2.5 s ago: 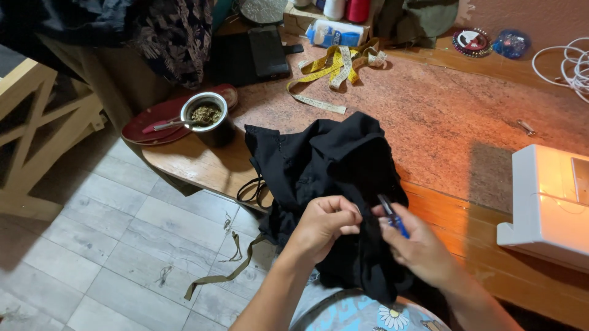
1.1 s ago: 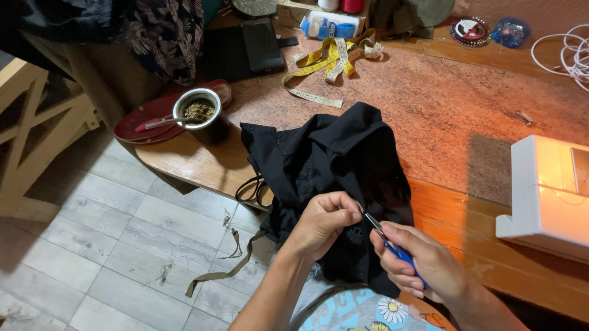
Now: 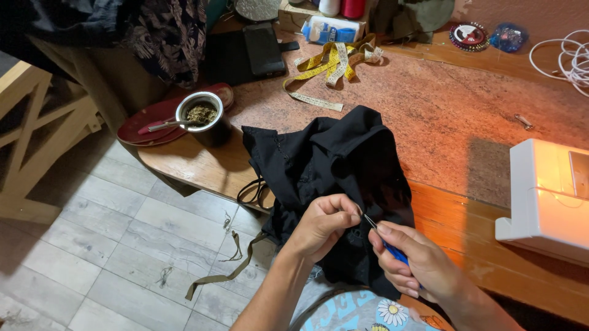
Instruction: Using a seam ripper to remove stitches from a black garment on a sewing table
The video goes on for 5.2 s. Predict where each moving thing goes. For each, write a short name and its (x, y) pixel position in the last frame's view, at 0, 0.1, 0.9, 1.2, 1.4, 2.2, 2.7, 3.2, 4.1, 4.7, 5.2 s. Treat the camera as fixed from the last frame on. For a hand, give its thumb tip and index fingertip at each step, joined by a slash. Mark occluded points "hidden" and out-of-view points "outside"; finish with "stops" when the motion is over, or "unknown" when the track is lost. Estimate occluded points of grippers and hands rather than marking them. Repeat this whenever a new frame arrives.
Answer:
blue-handled thread snips: (388, 246) (388, 246) (388, 244) (387, 243) (387, 243) (394, 197) (397, 200) (400, 201) (393, 253) (392, 250) (391, 248)
left hand: (358, 220)/(354, 216) (357, 220)/(354, 216) (353, 221)/(350, 217) (352, 221)/(350, 216) (352, 220)/(350, 216) (357, 231)/(351, 229) (359, 216)/(352, 215) (353, 219)/(349, 221) (355, 218)/(352, 214) stops
right hand: (378, 226)/(379, 251) (378, 225)/(378, 251) (379, 222)/(375, 248) (378, 222)/(376, 248) (377, 223)/(376, 248) (366, 215)/(377, 204) (367, 213)/(378, 204) (369, 212)/(382, 204) (383, 226)/(374, 251) (380, 222)/(375, 247) (375, 220)/(376, 247)

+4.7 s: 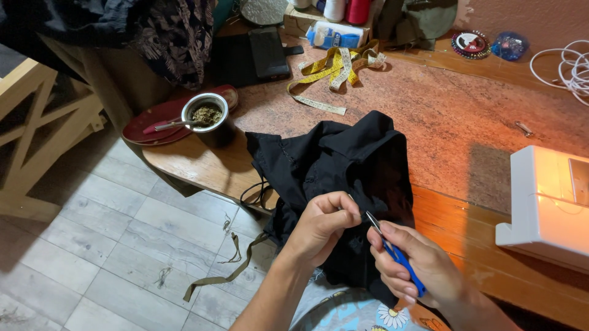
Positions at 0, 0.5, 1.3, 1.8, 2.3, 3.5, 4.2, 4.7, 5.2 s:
black garment: (335, 188) (335, 187) (336, 188) (336, 188) (336, 189) (354, 205) (355, 198) (380, 15) (452, 85)
blue-handled thread snips: (394, 252) (393, 250) (392, 251) (392, 251) (390, 249) (465, 181) (443, 139) outside (559, 37)
left hand: (359, 220)/(356, 216) (359, 222)/(357, 217) (351, 223)/(350, 220) (353, 225)/(350, 221) (354, 224)/(350, 221) (284, 165)/(277, 163) (355, 124)/(335, 131) outside outside
right hand: (383, 225)/(378, 249) (378, 222)/(378, 249) (380, 223)/(375, 251) (379, 224)/(375, 251) (378, 221)/(373, 249) (439, 197)/(441, 186) (414, 140)/(425, 152) outside outside

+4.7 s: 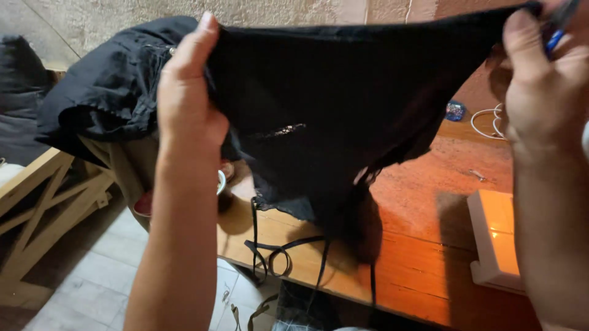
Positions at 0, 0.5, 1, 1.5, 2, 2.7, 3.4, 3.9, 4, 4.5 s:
black garment: (322, 120) (373, 161) (342, 233) (345, 227) (343, 226) (350, 237) (346, 231) (346, 247) stops
blue-handled thread snips: (557, 35) (457, 117) (406, 158) (444, 220) (456, 227) (469, 239) (447, 225) (434, 243) (439, 240) (402, 214)
left hand: (215, 21)/(226, 31) (202, 80)/(210, 81) (249, 211)/(251, 206) (260, 250)/(259, 243) (250, 255)/(254, 257) (249, 278)/(250, 278) (223, 289)/(228, 289) (255, 307)/(255, 308) (261, 315)/(265, 312) (255, 318)/(258, 312)
right hand: (520, 15)/(523, 20) (548, 22)/(544, 33) (392, 157)/(385, 152) (409, 231)/(421, 208) (435, 227)/(437, 225) (442, 224)/(434, 231) (425, 221)/(422, 215) (417, 252)/(425, 253) (416, 252)/(425, 253) (390, 219)/(381, 205)

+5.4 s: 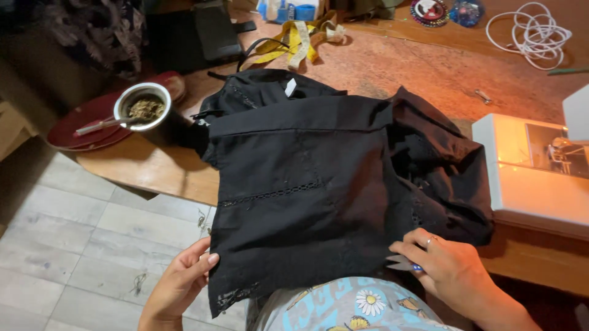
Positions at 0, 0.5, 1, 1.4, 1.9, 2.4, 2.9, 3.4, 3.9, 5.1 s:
blue-handled thread snips: (411, 267) (448, 208) (440, 187) (431, 173) (431, 168) (414, 166) (416, 153) (416, 152) (426, 147) (430, 143)
left hand: (217, 256)/(225, 241) (221, 260)/(224, 241) (222, 262)/(225, 244) (219, 262)/(221, 244) (219, 261)/(220, 246) (219, 260)/(221, 248) (221, 254)/(218, 250) (233, 244)/(230, 242) (231, 243)/(236, 237) (231, 236)/(238, 226)
right hand: (413, 268)/(395, 251) (408, 217)/(417, 201) (417, 193)/(398, 188) (417, 187)/(407, 189) (407, 188)/(393, 182) (394, 183)/(395, 188) (393, 181)/(400, 176) (395, 182)/(413, 168) (404, 179)/(422, 162) (410, 174)/(429, 158)

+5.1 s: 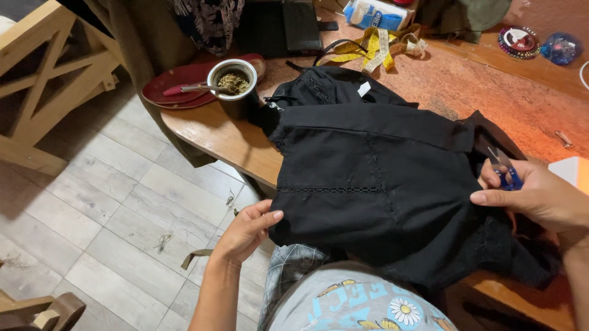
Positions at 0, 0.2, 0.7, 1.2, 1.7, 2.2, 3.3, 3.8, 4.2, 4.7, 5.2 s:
black garment: (391, 190) (392, 190) (391, 191) (391, 192) (390, 191) (389, 191) (392, 191) (391, 187) (385, 185) (388, 184) (394, 172)
blue-handled thread snips: (504, 172) (504, 173) (502, 175) (501, 175) (501, 175) (501, 175) (499, 175) (505, 173) (506, 169) (508, 165) (510, 161)
left hand: (282, 215)/(289, 208) (284, 197)/(291, 199) (278, 194)/(280, 193) (276, 195)/(276, 193) (272, 194)/(278, 191) (264, 200)/(267, 185) (271, 272)/(267, 267) (273, 253)/(276, 248) (268, 238)/(267, 249) (264, 209)/(264, 215) (261, 150)/(272, 151)

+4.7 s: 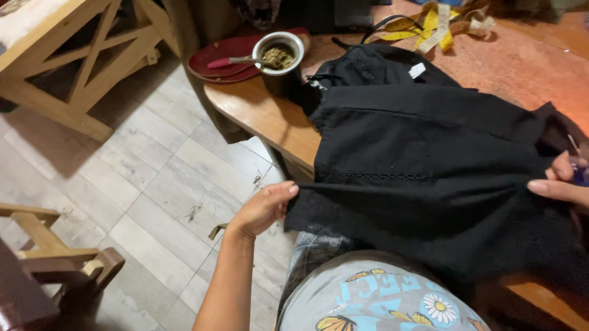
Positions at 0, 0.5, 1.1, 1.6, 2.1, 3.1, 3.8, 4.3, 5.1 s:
black garment: (433, 175) (443, 162) (452, 160) (480, 125) (520, 113) (462, 146) (460, 154) (466, 157) (461, 156)
blue-handled thread snips: (579, 165) (585, 160) (586, 181) (569, 233) (536, 264) (489, 264) (508, 235) (522, 239) (529, 234)
left hand: (298, 189)/(298, 195) (301, 129)/(311, 131) (310, 113)/(314, 115) outside unknown
right hand: (530, 185)/(567, 180) (534, 171)/(564, 174) (541, 181)/(563, 187) (518, 235)/(543, 229) (495, 258)/(496, 259) (463, 272)/(466, 247) (489, 231)/(491, 216) (485, 232)/(495, 218) (489, 231)/(494, 224)

